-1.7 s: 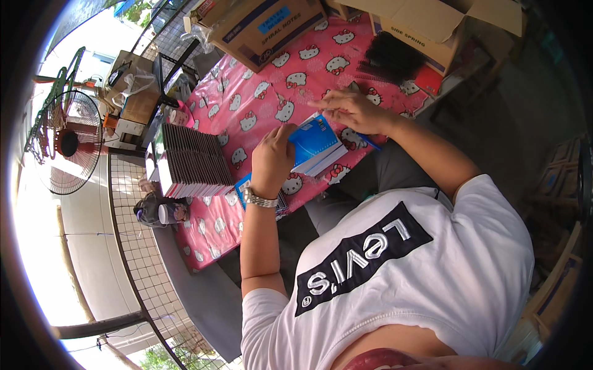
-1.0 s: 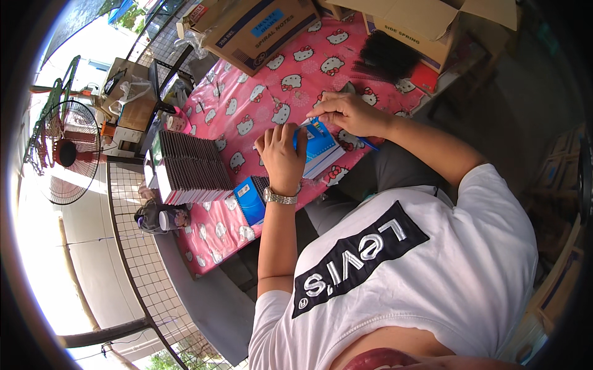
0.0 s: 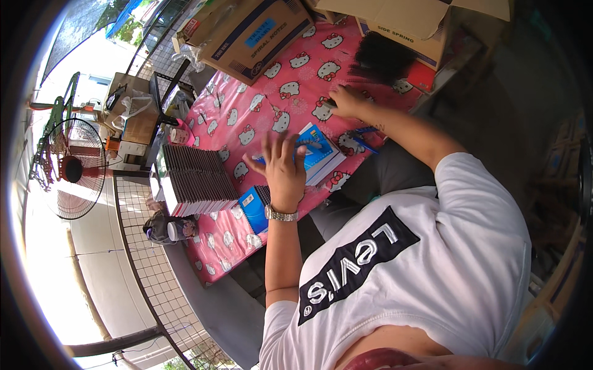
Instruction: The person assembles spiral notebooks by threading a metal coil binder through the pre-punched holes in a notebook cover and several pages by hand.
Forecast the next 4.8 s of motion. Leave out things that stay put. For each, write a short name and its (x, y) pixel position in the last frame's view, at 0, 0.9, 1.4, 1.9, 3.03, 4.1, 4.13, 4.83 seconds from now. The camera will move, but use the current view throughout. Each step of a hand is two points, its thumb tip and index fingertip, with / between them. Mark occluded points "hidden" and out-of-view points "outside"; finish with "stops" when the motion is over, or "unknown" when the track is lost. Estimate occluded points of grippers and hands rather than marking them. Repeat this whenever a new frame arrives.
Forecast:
blue-covered notebook: (300, 152) (303, 152) (303, 156) (306, 155) (297, 156) (288, 137) (288, 137) (244, 217)
black spiral coil: (352, 131) (345, 128) (326, 129) (339, 119) (300, 143) (281, 126) (281, 126) (257, 212)
dark green rubber pad: (332, 102) (347, 94) (347, 94) (337, 96) (286, 128) (339, 105) stops
blue-handled pliers: (362, 137) (362, 137) (362, 137) (362, 137) (362, 137) (276, 168) (275, 169) (355, 138)
left hand: (302, 149)/(293, 140) (306, 142)/(292, 137) (303, 143)/(291, 136) (298, 146)/(284, 139) (289, 151)/(277, 145) (272, 153)/(267, 145) (272, 153)/(267, 145) (239, 198)/(241, 196)
right hand: (324, 113)/(327, 98) (326, 112)/(334, 96) (315, 144)/(310, 126) (326, 110)/(334, 101) (296, 125)/(277, 130) (301, 166)/(285, 145) (299, 165)/(283, 145) (367, 139)/(357, 123)

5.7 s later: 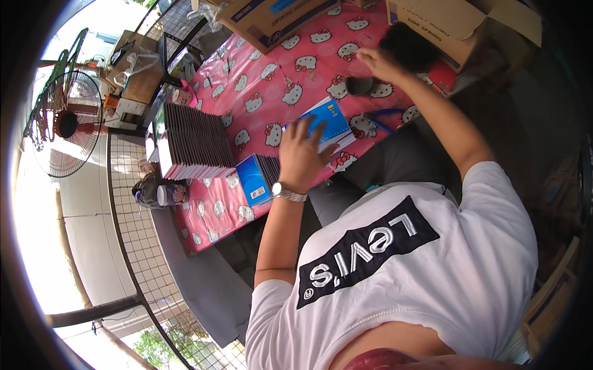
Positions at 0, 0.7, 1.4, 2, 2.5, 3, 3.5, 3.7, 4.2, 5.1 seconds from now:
blue-covered notebook: (321, 127) (316, 122) (310, 126) (313, 128) (313, 124) (317, 126) (315, 124) (314, 122) (315, 112) (312, 104)
black spiral coil: (364, 56) (372, 108) (352, 100) (353, 108) (375, 115) (348, 113) (331, 111) (323, 111) (310, 99) (306, 93)
dark green rubber pad: (359, 86) (359, 86) (359, 86) (359, 86) (349, 86) (342, 88) (325, 99) (321, 96) (364, 81) (365, 79)
blue-handled pliers: (382, 118) (382, 118) (382, 118) (382, 118) (382, 118) (382, 118) (382, 118) (382, 118) (382, 118) (303, 135)
left hand: (331, 143)/(324, 121) (323, 135)/(323, 119) (320, 118)/(313, 111) (322, 123)/(318, 112) (316, 120)/(311, 111) (324, 120)/(313, 108) (302, 124)/(296, 113) (304, 121)/(294, 111) (292, 120)/(287, 114) (293, 112)/(287, 108)
right hand: (357, 56)/(354, 52) (354, 112)/(344, 110) (342, 102)/(330, 98) (335, 119)/(326, 103) (342, 87)/(356, 78) (345, 85)/(322, 94) (329, 100)/(309, 101) (322, 97)/(306, 102) (365, 111)/(365, 87) (325, 142)/(311, 114)

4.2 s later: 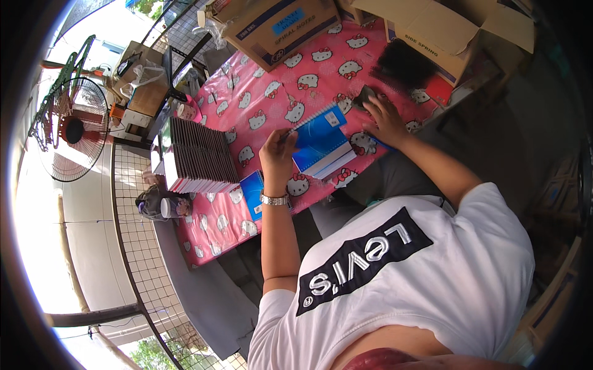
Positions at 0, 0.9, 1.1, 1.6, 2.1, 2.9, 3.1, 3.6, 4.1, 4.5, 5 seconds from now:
blue-covered notebook: (318, 129) (316, 120) (314, 120) (315, 121) (253, 194) stops
blue-covered notebook: (320, 150) (320, 150) (320, 150) (320, 150) (320, 150) (320, 150) (320, 150) (319, 136) (315, 138) stops
black spiral coil: (313, 116) (309, 110) (307, 111) (309, 112) (267, 189) (265, 191) hidden hidden hidden hidden hidden
black spiral coil: hidden hidden hidden hidden hidden (376, 74) (378, 103) (368, 124) (345, 109) (347, 109) (349, 115)
blue-handled pliers: (380, 138) (305, 151) (299, 150) (307, 154) (368, 134) (384, 138) stops
left hand: (295, 136)/(291, 130) (296, 128)/(290, 125) (296, 132)/(291, 126) (293, 139)/(290, 127) (242, 206)/(237, 204) (332, 158)/(329, 144) (332, 154)/(332, 142) (326, 147)/(328, 139) (311, 123)/(308, 118) (312, 124)/(308, 121) (315, 131)/(311, 128)
right hand: (366, 127)/(366, 104) (327, 158)/(314, 131) (324, 155)/(311, 129) (315, 159)/(311, 147) (374, 138)/(369, 121) (373, 77)/(365, 68) (373, 105)/(366, 99) (361, 130)/(351, 120) (343, 109)/(332, 104) (343, 112)/(332, 106) (345, 119)/(333, 116)

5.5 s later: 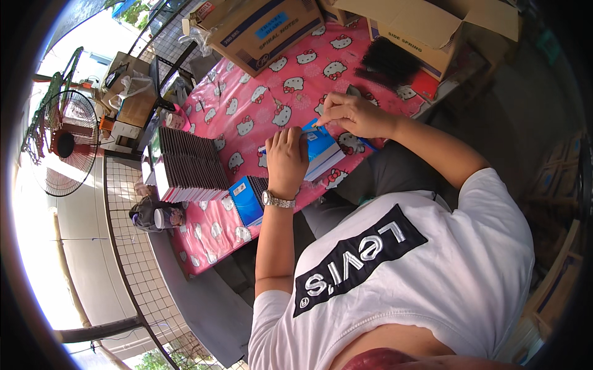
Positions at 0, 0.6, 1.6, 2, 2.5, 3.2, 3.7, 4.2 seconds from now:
blue-covered notebook: (301, 145) (304, 145) (301, 146) (299, 144) (299, 140) (294, 130) (230, 181) (246, 200)
black spiral coil: (335, 120) (333, 125) (316, 129) (296, 133) (296, 127) (289, 120) (236, 174) (257, 194)
dark green rubber pad: (353, 92) (353, 92) (310, 113) (298, 116) (346, 99) stops
blue-handled pliers: (367, 142) (367, 142) (367, 142) (367, 142) (367, 142) (287, 158) (345, 115) (367, 138)
left hand: (302, 137)/(299, 132) (313, 141)/(308, 131) (288, 145)/(281, 135) (282, 145)/(278, 138) (276, 142)/(273, 137) (277, 147)/(274, 138) (217, 168)/(218, 162) (245, 201)/(234, 190)
right hand: (331, 124)/(318, 122) (318, 130)/(309, 119) (314, 126)/(297, 118) (302, 127)/(296, 122) (344, 119)/(344, 98) (302, 166)/(290, 141) (345, 127)/(340, 103) (377, 84)/(380, 76)

